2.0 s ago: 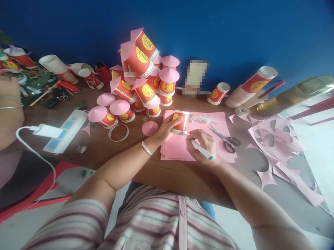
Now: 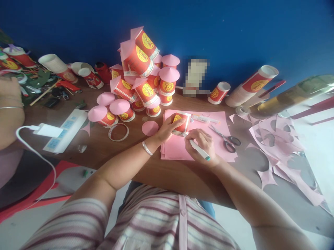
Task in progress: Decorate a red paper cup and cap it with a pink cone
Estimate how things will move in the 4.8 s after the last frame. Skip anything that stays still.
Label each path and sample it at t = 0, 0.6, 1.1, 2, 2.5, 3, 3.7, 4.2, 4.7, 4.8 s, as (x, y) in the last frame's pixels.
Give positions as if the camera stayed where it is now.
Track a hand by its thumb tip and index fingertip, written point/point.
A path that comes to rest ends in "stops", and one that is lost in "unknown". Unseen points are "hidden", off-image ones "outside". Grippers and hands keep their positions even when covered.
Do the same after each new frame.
white marker with green end: (199, 149) (198, 149) (201, 151) (197, 135) (193, 138) (204, 141) (201, 145) stops
right hand: (188, 139)/(187, 142) (188, 138)/(186, 142) (188, 139)/(187, 143) (190, 132)/(188, 127) (190, 134)/(182, 130) (194, 133)/(192, 129) (188, 137)/(189, 139) stops

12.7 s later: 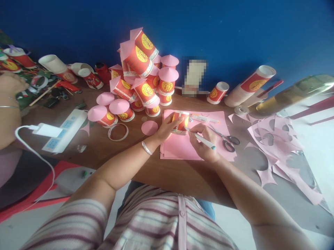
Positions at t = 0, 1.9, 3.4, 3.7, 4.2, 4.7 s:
right hand: (192, 132)/(191, 134) (190, 135)/(189, 137) (187, 138)/(188, 140) (188, 135)/(190, 138) stops

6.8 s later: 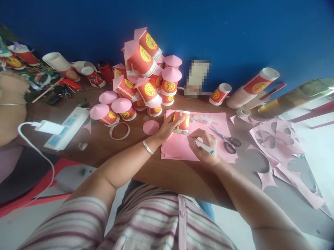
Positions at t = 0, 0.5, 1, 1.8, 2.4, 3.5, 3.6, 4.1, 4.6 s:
white marker with green end: (203, 145) (203, 144) (207, 139) (209, 130) (210, 133) (208, 137) (209, 140) (206, 141) (205, 141)
right hand: (190, 136)/(192, 140) (189, 135)/(192, 138) (192, 134)/(194, 137) (199, 125)/(200, 130) (200, 126)/(200, 132) (195, 132)/(195, 136) (195, 133)/(195, 137) (193, 135)/(192, 138) (192, 135)/(192, 139)

